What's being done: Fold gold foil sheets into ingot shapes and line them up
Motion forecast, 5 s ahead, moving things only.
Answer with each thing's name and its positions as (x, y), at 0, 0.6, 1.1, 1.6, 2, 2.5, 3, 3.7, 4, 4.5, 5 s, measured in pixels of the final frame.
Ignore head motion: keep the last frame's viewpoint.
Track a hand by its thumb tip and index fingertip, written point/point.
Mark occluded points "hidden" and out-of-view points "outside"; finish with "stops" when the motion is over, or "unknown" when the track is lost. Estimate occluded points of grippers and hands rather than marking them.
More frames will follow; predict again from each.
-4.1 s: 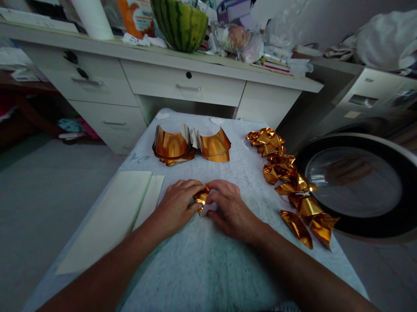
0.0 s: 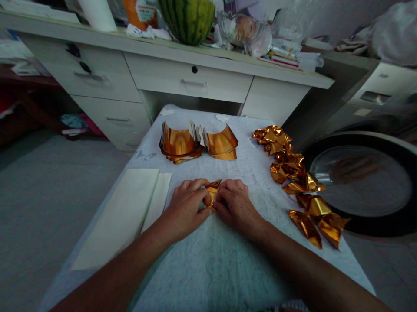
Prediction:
left hand: (209, 208)/(209, 208) (209, 207)/(208, 208) (209, 208)/(208, 208) (208, 208)/(208, 207) (207, 208)/(209, 207) (206, 210)/(214, 207) (201, 206)/(203, 193) (198, 186)/(201, 186) (198, 185)/(205, 186) (199, 186)/(206, 189) (202, 192)/(213, 194)
right hand: (216, 203)/(217, 205) (216, 204)/(218, 205) (215, 204)/(217, 203) (216, 206)/(217, 205) (224, 205)/(222, 197) (229, 188)/(221, 184) (228, 193)/(224, 189) (228, 193)/(226, 188) (224, 198)/(221, 195) (223, 202)/(218, 203) (224, 211)/(217, 210)

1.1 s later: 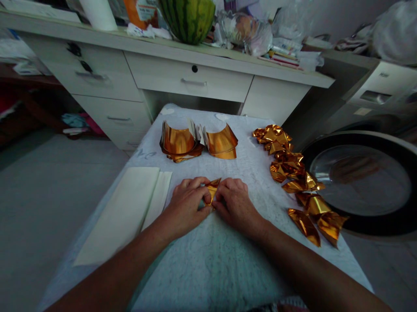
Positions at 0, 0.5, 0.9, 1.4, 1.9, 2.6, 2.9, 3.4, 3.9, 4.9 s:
left hand: (208, 206)/(208, 206) (208, 206)/(208, 205) (207, 206)/(208, 205) (206, 208)/(214, 205) (201, 205)/(202, 191) (198, 184)/(201, 184) (198, 183)/(205, 185) (199, 185)/(205, 187) (201, 190)/(212, 192) (211, 205)/(212, 208)
right hand: (215, 202)/(217, 202) (216, 204)/(217, 203) (224, 203)/(221, 195) (228, 187)/(220, 183) (228, 192)/(224, 187) (227, 191)/(226, 186) (224, 196)/(221, 193) (222, 200)/(218, 201) (224, 209)/(216, 208) (221, 205)/(221, 205)

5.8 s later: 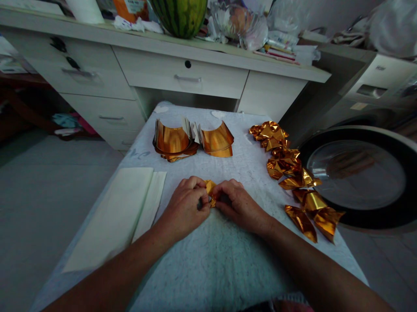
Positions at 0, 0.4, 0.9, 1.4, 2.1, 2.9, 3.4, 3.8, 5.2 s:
left hand: (204, 202)/(206, 207) (208, 201)/(206, 207) (208, 202)/(207, 207) (208, 201)/(207, 207) (206, 201)/(207, 206) (203, 204)/(209, 204) (202, 203)/(209, 203) (201, 205)/(209, 203) (198, 193)/(204, 195)
right hand: (218, 202)/(214, 199) (217, 204)/(214, 198) (217, 200)/(213, 197) (216, 202)/(213, 197) (214, 203)/(212, 199) (215, 204)/(212, 198) (216, 202)/(209, 193) (226, 207)/(213, 197) (224, 198)/(217, 201)

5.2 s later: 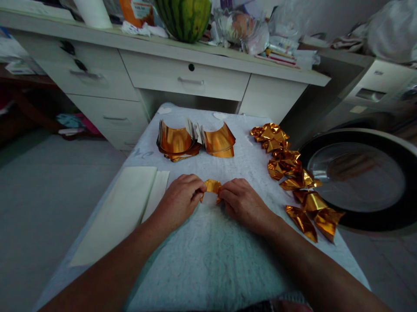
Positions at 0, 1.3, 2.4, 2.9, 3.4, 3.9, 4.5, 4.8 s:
left hand: (200, 192)/(206, 194) (206, 194)/(207, 196) (205, 200)/(207, 202) (207, 199)/(205, 202) (206, 196)/(203, 199) (205, 192)/(203, 197) (203, 193)/(198, 198) (203, 193)/(198, 197)
right hand: (225, 198)/(219, 201) (225, 198)/(220, 198) (225, 198)/(223, 200) (222, 199)/(219, 200) (223, 196)/(221, 195) (223, 193)/(223, 198) (221, 193)/(227, 199) (220, 191)/(227, 199)

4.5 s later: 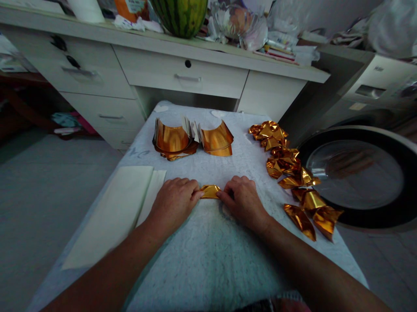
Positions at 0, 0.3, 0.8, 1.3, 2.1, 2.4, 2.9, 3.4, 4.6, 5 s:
left hand: (201, 193)/(195, 197) (200, 193)/(195, 196) (198, 190)/(196, 195) (198, 191)/(198, 194) (205, 194)/(205, 195) (202, 192)/(205, 194) (193, 194)/(206, 192) (192, 194)/(206, 193) (202, 203)/(206, 195) (203, 192)/(206, 191)
right hand: (219, 192)/(225, 198) (218, 190)/(225, 198) (218, 190)/(225, 198) (221, 190)/(225, 192) (212, 193)/(215, 195) (208, 193)/(214, 194) (210, 193)/(214, 193) (222, 194)/(216, 188) (218, 196)/(217, 196) (218, 192)/(216, 194)

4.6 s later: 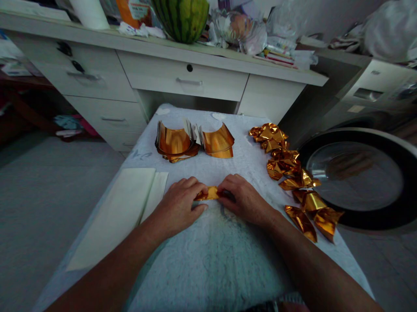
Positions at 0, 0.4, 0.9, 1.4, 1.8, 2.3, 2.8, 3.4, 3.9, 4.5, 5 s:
left hand: (204, 205)/(207, 197) (205, 194)/(208, 193) (203, 196)/(208, 192) (199, 190)/(205, 189) (200, 187)/(207, 184) (201, 185)/(206, 185) (201, 187)/(208, 185) (202, 186)/(209, 188) (200, 187)/(207, 187) (201, 188)/(208, 186) (203, 188)/(210, 181)
right hand: (219, 198)/(218, 198) (220, 193)/(218, 195) (221, 189)/(222, 193) (221, 189)/(217, 189) stops

